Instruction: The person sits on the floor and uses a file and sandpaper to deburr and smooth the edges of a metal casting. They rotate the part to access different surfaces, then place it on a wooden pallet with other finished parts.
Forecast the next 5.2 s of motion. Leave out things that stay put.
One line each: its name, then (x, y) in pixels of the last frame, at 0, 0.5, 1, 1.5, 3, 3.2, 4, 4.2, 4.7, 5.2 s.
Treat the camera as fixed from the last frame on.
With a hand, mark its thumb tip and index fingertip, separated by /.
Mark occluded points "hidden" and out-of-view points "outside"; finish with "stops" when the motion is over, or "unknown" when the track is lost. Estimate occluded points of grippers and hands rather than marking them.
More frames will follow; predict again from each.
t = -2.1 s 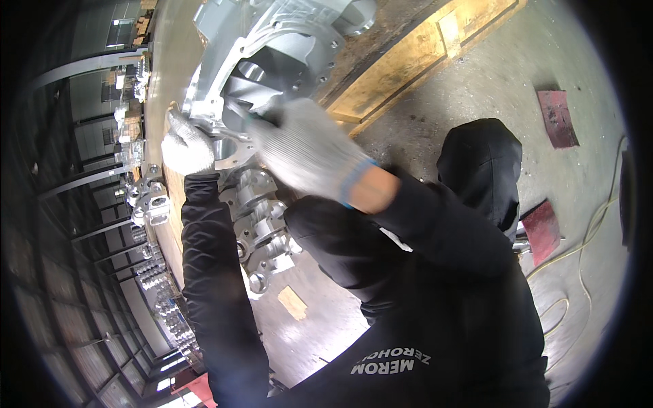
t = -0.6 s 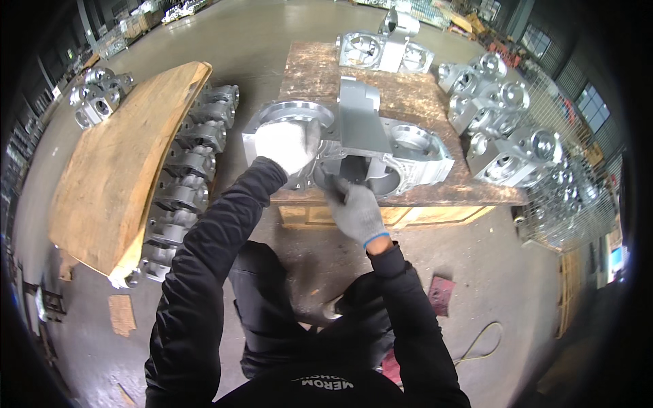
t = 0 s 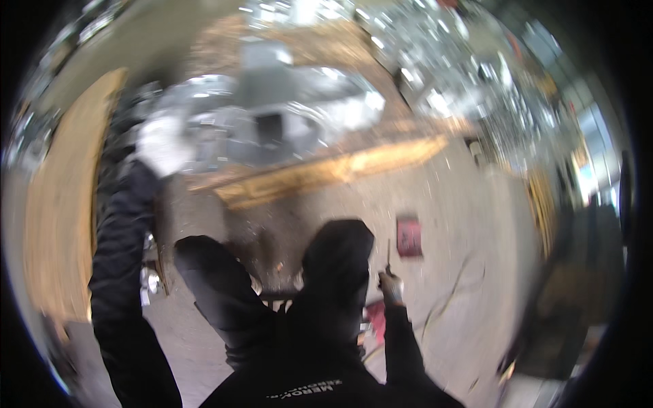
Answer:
silver aluminum casting: (265, 112) (231, 98) (252, 117) (263, 113) (263, 112) (259, 113) (240, 114) (238, 113) (246, 114) (258, 112)
thin metal file with dark handle: (389, 259) (359, 287) (362, 265) (359, 268) hidden hidden hidden hidden hidden hidden
blue-handled deburring tool: hidden (329, 291) hidden hidden hidden (415, 146) (261, 74) (257, 75) (263, 97) (259, 155)
left hand: (206, 130)/(195, 97) (141, 121)/(140, 109) (168, 145)/(165, 119) (198, 143)/(188, 117) (212, 150)/(196, 114) (225, 151)/(205, 132) (226, 153)/(214, 142) (227, 152)/(214, 139) (227, 154)/(216, 141) (225, 149)/(212, 137)
right hand: (379, 271)/(378, 274) (348, 302)/(351, 303) (339, 286)/(345, 287) (337, 282)/(343, 284) (382, 251)/(384, 252) (406, 153)/(413, 140) (261, 75)/(272, 67) (260, 77)/(270, 72) (264, 102)/(277, 94) (271, 157)/(277, 144)

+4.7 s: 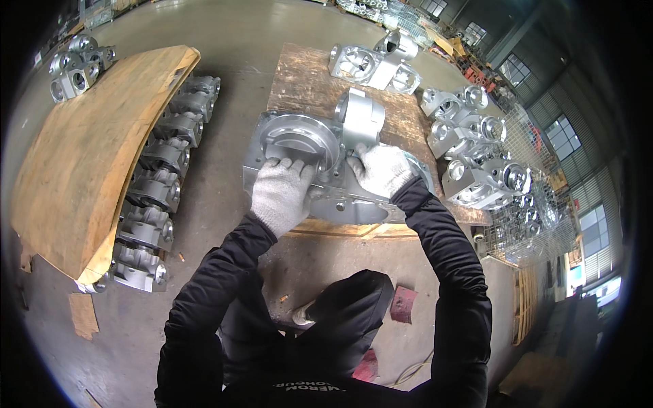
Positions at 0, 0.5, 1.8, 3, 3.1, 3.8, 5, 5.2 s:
silver aluminum casting: (342, 166) (351, 169) (354, 172) stops
blue-handled deburring tool: (357, 156) (348, 206) (432, 180) (430, 217) (430, 218) (422, 213) (381, 222) (395, 226)
left hand: (311, 193)/(306, 177) (311, 188)/(303, 172) (285, 190)/(295, 160) (292, 187)/(293, 166) (292, 187)/(292, 166) (300, 194)/(300, 172) (316, 193)/(308, 181) (315, 193)/(307, 182)
right hand: (352, 159)/(363, 156) (352, 211)/(360, 202) (430, 184)/(430, 176) (428, 211)/(428, 216) (429, 211)/(428, 216) (420, 209)/(426, 213) (382, 217)/(389, 219) (385, 217)/(390, 213)

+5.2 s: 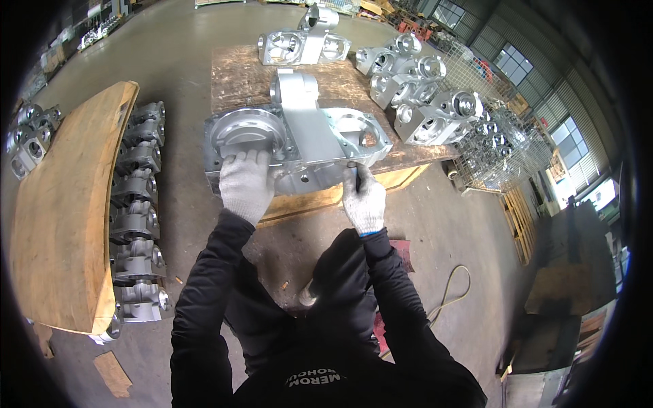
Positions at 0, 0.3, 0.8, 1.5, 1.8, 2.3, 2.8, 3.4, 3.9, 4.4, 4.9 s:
silver aluminum casting: (303, 141) (304, 141) (300, 142) (299, 140) (287, 143) (268, 142) (266, 142) (267, 141) (270, 142) (274, 144) (280, 141)
blue-handled deburring tool: (356, 177) (351, 175) (342, 178) (323, 154) (276, 118) (224, 116) (221, 116) (218, 117) (220, 136) (222, 157) (226, 183)
left hand: (273, 170)/(262, 162) (274, 169)/(262, 162) (274, 171)/(263, 162) (279, 173)/(264, 162) (282, 172)/(267, 158) (285, 171)/(272, 152) (290, 171)/(274, 151) (288, 170)/(274, 148) (282, 169)/(274, 148) (285, 170)/(281, 159) (283, 167)/(282, 155)
right hand: (343, 172)/(348, 167) (344, 175)/(351, 165) (334, 172)/(341, 172) (310, 150)/(311, 150) (266, 123)/(270, 109) (225, 121)/(227, 113) (224, 120)/(223, 112) (227, 121)/(225, 115) (223, 118)/(224, 112) (231, 141)/(231, 135) (237, 173)/(234, 163)

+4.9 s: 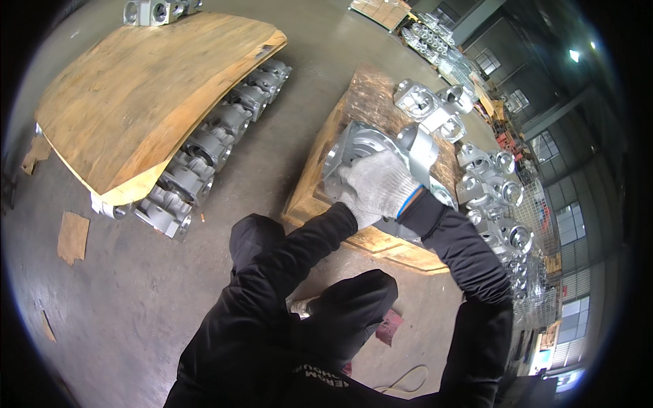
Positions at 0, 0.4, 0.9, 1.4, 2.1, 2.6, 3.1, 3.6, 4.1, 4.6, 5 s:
silver aluminum casting: (393, 178) (401, 183) (393, 187) (389, 181) (410, 201) (386, 185) (403, 197) stops
blue-handled deburring tool: (344, 180) (452, 188) (465, 210) (453, 191) (444, 258) (446, 230) (401, 251) (399, 248) (402, 227) (436, 242) (388, 246)
left hand: (381, 199)/(385, 189) (388, 186)/(381, 177) (336, 139)/(321, 144) (326, 158)/(319, 161) (334, 132)/(327, 130) (269, 127)/(288, 129) (364, 136)/(356, 111) (465, 166)/(460, 157) (468, 170)/(463, 162) (467, 169)/(461, 161) (465, 165)/(462, 157)
right hand: (359, 179)/(361, 170) (442, 189)/(446, 183) (459, 203)/(453, 208) (452, 185)/(447, 193) (448, 251)/(444, 249) (449, 226)/(445, 227) (400, 249)/(404, 250) (398, 245)/(402, 247) (403, 223)/(396, 228) (435, 242)/(429, 243) (390, 238)/(388, 238)

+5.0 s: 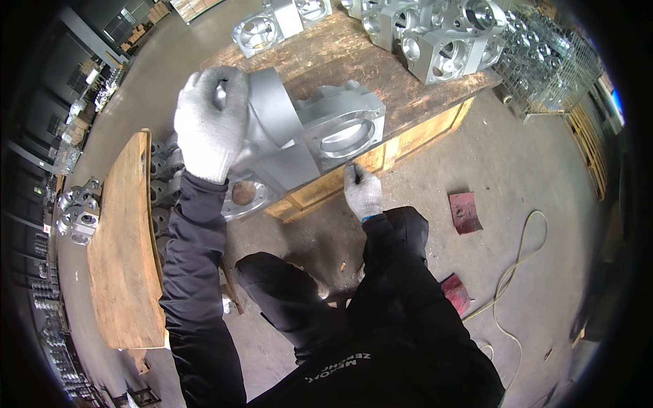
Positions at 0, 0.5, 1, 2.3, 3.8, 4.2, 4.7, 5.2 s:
silver aluminum casting: (281, 148) (283, 145) (273, 135) (272, 138) (274, 130) (268, 135) (273, 131) (269, 140)
blue-handled deburring tool: (356, 173) (397, 123) (357, 188) (372, 151) (241, 94) (271, 132) (338, 108) (319, 223)
left hand: (238, 79)/(232, 76) (237, 83)/(217, 71) (196, 69)/(189, 67) (188, 73)/(191, 74) (206, 67)/(201, 66) (204, 70)/(198, 67) (194, 74)/(172, 87) (220, 58)/(202, 47)
right hand: (347, 168)/(351, 165) (393, 121)/(394, 118) (352, 193)/(356, 178) (363, 160)/(363, 157) (227, 108)/(239, 100) (263, 136)/(271, 117) (326, 115)/(335, 116) (301, 216)/(310, 204)

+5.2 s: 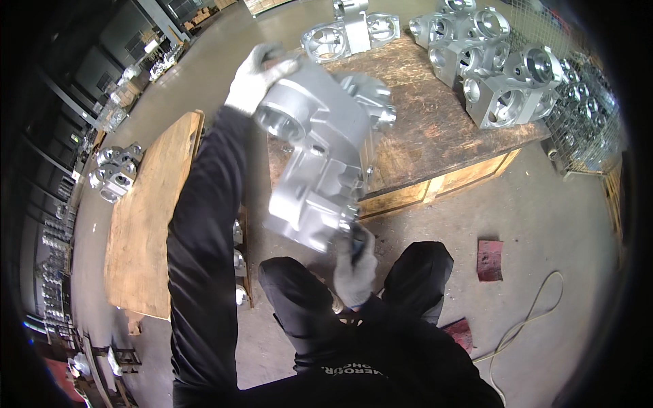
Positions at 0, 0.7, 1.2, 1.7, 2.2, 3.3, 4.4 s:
silver aluminum casting: (324, 153) (331, 140) (331, 140) (343, 135) (351, 145) (351, 135) (346, 138)
blue-handled deburring tool: (356, 243) (347, 205) (345, 202) (355, 229) (384, 200) (423, 190) (442, 164)
left hand: (294, 65)/(276, 48) (285, 136)/(277, 142) (287, 136)/(282, 146) (298, 139)/(290, 144) (298, 138)/(291, 139) (296, 136)/(292, 135) (288, 136)/(288, 144)
right hand: (341, 233)/(351, 223) (344, 211)/(348, 199) (336, 208)/(341, 199) (345, 231)/(350, 217) (377, 201)/(385, 193) (412, 187)/(418, 182) (433, 161)/(435, 160)

